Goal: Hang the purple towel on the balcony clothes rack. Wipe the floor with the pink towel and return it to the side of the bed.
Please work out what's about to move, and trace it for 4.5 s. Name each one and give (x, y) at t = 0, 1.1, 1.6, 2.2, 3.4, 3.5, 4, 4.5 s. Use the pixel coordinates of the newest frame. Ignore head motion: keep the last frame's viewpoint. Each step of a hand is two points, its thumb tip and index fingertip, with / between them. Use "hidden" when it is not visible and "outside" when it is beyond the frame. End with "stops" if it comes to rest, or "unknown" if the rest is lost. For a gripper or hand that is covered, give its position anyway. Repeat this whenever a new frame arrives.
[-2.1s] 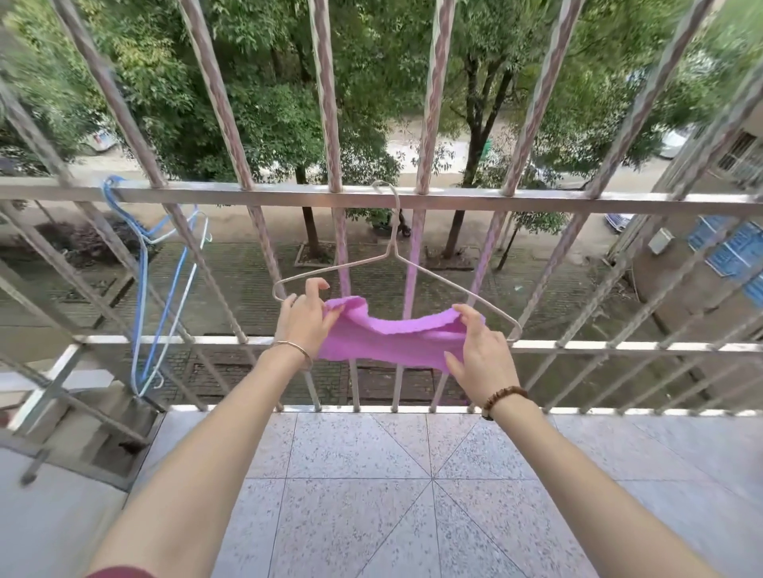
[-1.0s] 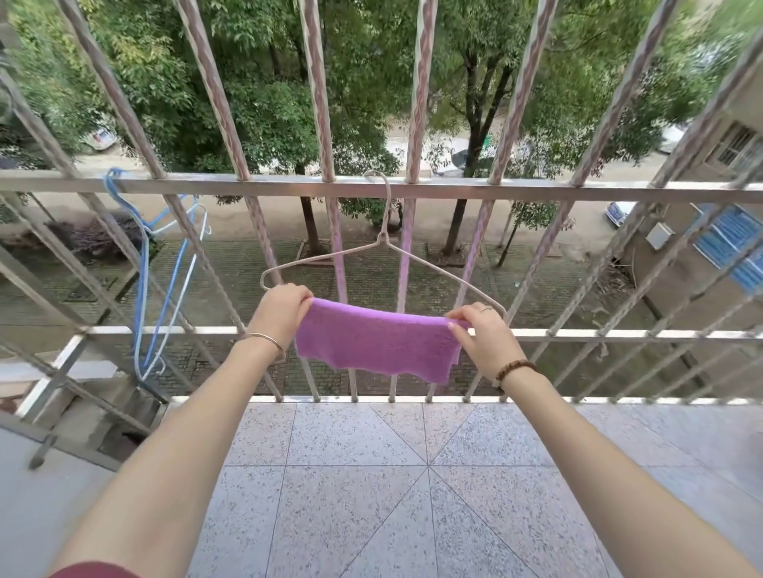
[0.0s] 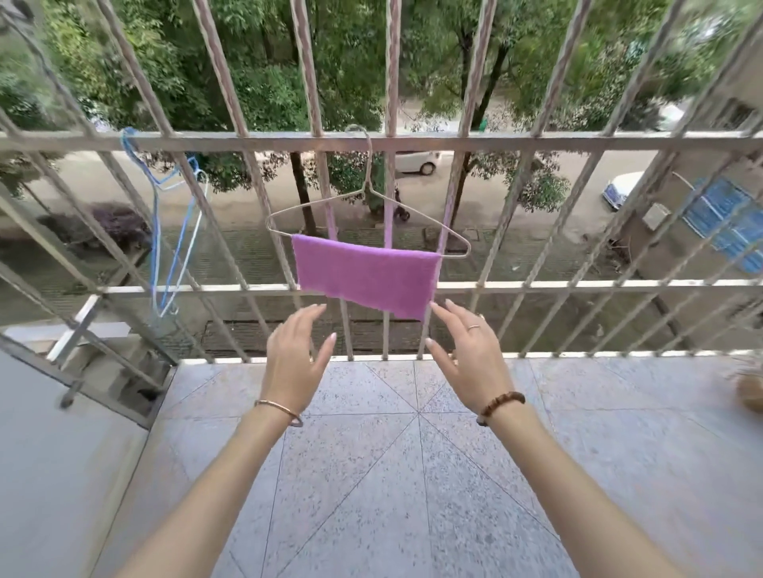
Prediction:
left hand: (332, 334)/(324, 308) outside unknown
right hand: (431, 338)/(436, 304) outside unknown

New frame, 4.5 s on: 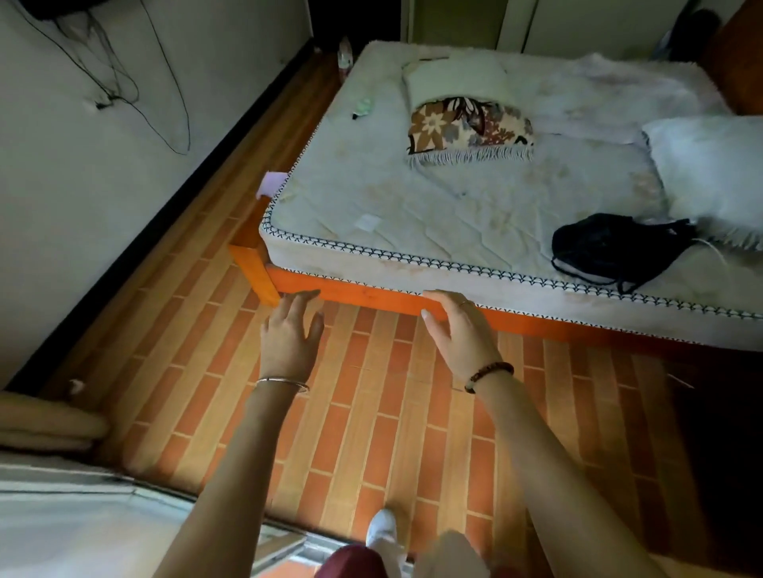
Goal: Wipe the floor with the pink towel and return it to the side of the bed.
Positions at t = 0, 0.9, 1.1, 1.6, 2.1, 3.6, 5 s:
sliding glass door: (72, 512) (72, 512) (72, 512) (72, 512) (72, 512) outside outside
left hand: (317, 314)/(315, 300) (188, 320)/(170, 321) (128, 350)/(105, 355) outside outside outside outside
right hand: (426, 312)/(427, 295) (277, 231)/(262, 227) (203, 241)/(184, 239) outside outside outside unknown

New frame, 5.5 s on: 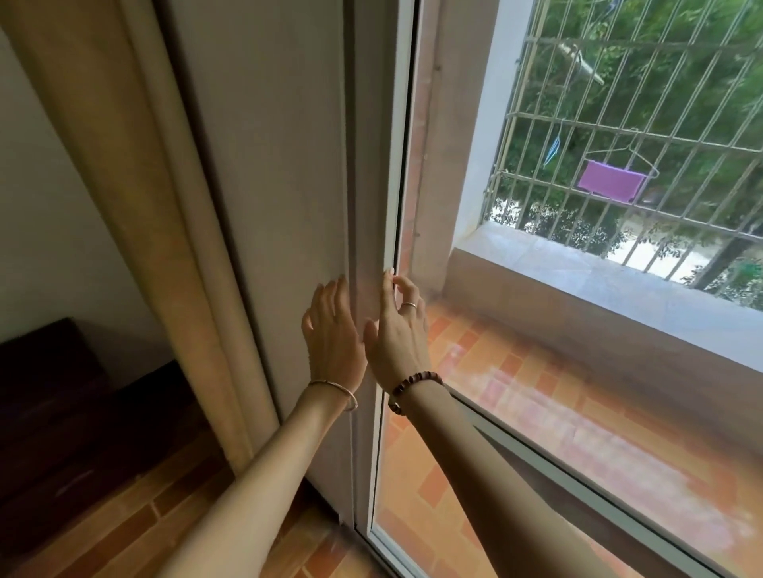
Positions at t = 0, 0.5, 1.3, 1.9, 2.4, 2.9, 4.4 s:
sliding glass door: (584, 483) (406, 397) stops
left hand: (367, 319)/(340, 286) (273, 414)/(254, 383) outside unknown
right hand: (372, 321)/(391, 269) (344, 401)/(340, 358) outside outside unknown

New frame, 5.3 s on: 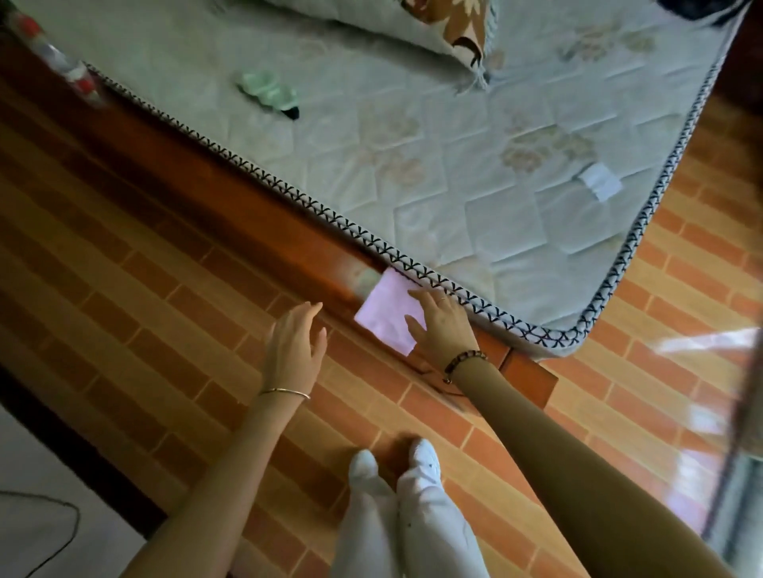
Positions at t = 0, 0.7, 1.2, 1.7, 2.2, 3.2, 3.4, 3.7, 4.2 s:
pink towel: (391, 310) (389, 311) (425, 338) outside outside outside outside outside outside
left hand: (321, 330)/(318, 305) (331, 347)/(329, 330) (370, 358)/(373, 333) (648, 447)/(674, 421) outside outside outside outside outside
right hand: (409, 316)/(414, 292) (390, 338)/(390, 330) (422, 338)/(442, 334) outside outside outside outside outside outside

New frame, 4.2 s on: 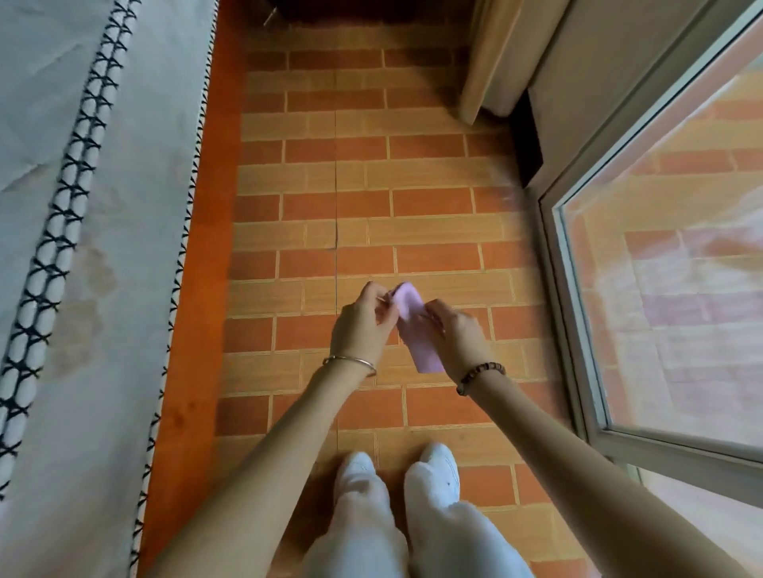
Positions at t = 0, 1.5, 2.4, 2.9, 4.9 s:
pink towel: (416, 327) (407, 298) (345, 337) (377, 349) (372, 278)
left hand: (395, 302)/(388, 302) (351, 308)/(354, 301) (312, 319)/(311, 303) (353, 314)/(354, 299) unknown
right hand: (425, 317)/(424, 319) (390, 303)/(391, 283) (328, 352)/(321, 332) (360, 359)/(356, 338) (355, 284)/(352, 266)

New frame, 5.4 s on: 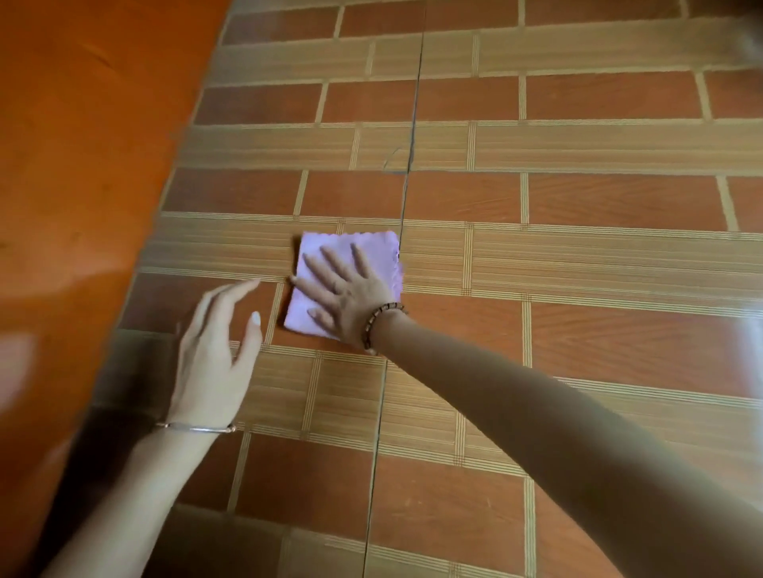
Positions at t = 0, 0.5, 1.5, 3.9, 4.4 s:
pink towel: (345, 284) (354, 327) (456, 347) (401, 424) (576, 473)
right hand: (310, 304)/(296, 269) (331, 354)/(316, 317) (428, 370)/(422, 327) (379, 455)/(364, 402) (560, 493)/(550, 434)

